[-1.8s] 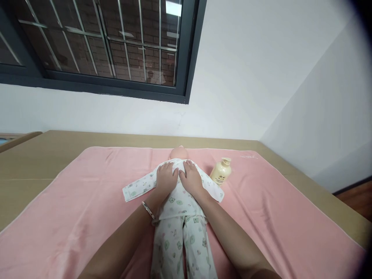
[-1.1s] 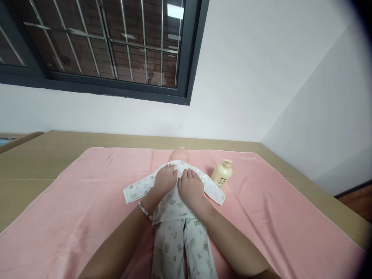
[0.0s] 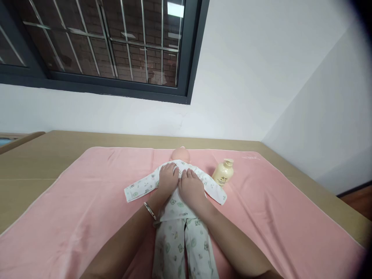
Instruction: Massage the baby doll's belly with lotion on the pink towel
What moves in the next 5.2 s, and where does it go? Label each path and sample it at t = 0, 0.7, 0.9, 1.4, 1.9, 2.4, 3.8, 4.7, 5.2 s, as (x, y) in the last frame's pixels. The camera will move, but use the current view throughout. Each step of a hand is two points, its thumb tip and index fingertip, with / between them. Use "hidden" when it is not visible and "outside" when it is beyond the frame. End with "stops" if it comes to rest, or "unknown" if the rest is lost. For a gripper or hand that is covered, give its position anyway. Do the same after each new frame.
left hand: (176, 167)/(178, 165) (164, 155)/(168, 154) (165, 154)/(168, 152) (178, 162)/(179, 158) (194, 154)/(204, 155) (207, 149)/(213, 152) (196, 191)/(205, 180) (183, 180)/(203, 169) (164, 162)/(185, 155)
right hand: (181, 179)/(184, 169) (177, 177)/(177, 166) (177, 176)/(178, 165) (177, 178)/(178, 166) (228, 169)/(226, 155) (227, 161)/(223, 153) (198, 216)/(191, 179) (208, 186)/(206, 163) (166, 268)/(146, 240)

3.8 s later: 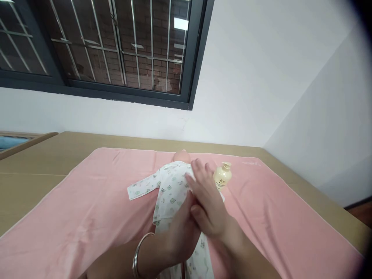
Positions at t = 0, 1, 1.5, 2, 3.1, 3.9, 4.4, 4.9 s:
left hand: (191, 188)/(201, 178) (180, 177)/(199, 169) (164, 161)/(184, 156) (188, 178)/(195, 172) (175, 167)/(178, 165) (174, 165)/(178, 169) (174, 167)/(177, 166) (181, 179)/(180, 170)
right hand: (192, 207)/(186, 174) (202, 183)/(200, 162) (162, 251)/(147, 224) (182, 202)/(182, 170) (181, 177)/(186, 168) (175, 181)/(171, 170) (176, 183)/(174, 169) (186, 172)/(187, 164)

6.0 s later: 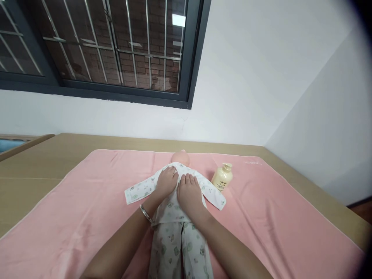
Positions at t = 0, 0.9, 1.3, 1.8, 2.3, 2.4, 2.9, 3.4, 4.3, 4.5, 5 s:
left hand: (176, 172)/(178, 172) (178, 181)/(178, 180) (176, 173)/(176, 167) (177, 173)/(178, 167) (178, 175)/(180, 171) (179, 178)/(180, 173) (176, 173)/(178, 168) (178, 179)/(178, 179) (176, 174)/(177, 167) stops
right hand: (181, 185)/(183, 174) (186, 177)/(186, 167) (183, 185)/(185, 176) (183, 176)/(187, 167) (184, 177)/(186, 168) (185, 177)/(186, 168) (181, 186)/(185, 176) (182, 177)/(186, 167) (185, 175)/(186, 167) stops

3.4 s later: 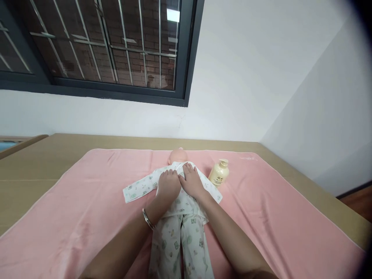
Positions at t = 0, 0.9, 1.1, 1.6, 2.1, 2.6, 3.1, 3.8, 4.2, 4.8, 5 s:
left hand: (175, 177)/(175, 176) (174, 171)/(175, 165) (174, 171)/(175, 165) (174, 171)/(176, 166) (177, 177)/(178, 180) (176, 175)/(176, 178) (176, 173)/(175, 166) stops
right hand: (180, 175)/(183, 164) (182, 172)/(183, 165) (182, 172)/(183, 164) (182, 173)/(183, 165) (182, 173)/(183, 165) (181, 175)/(184, 166) (181, 177)/(183, 168) (178, 178)/(176, 168) (179, 177)/(177, 166) (177, 178)/(175, 169) (185, 172)/(184, 161)

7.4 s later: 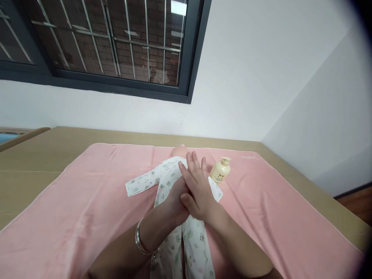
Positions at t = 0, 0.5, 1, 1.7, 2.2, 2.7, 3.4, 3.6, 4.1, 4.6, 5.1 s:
right hand: (177, 192)/(180, 163) (160, 227)/(162, 183) (196, 177)/(195, 154) (181, 169)/(178, 162) (177, 176)/(174, 167) (184, 176)/(188, 167) (182, 169)/(185, 160) (183, 169)/(185, 160) (182, 171)/(184, 163) (183, 176)/(186, 169) (186, 167)/(187, 159)

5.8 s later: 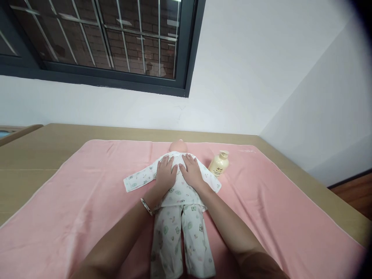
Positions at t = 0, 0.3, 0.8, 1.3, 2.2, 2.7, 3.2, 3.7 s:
left hand: (175, 165)/(173, 157) (178, 170)/(179, 162) (172, 164)/(173, 159) (174, 165)/(174, 160) (174, 165)/(173, 158) (174, 164)/(174, 158) (170, 163)/(171, 158) (174, 165)/(172, 155)

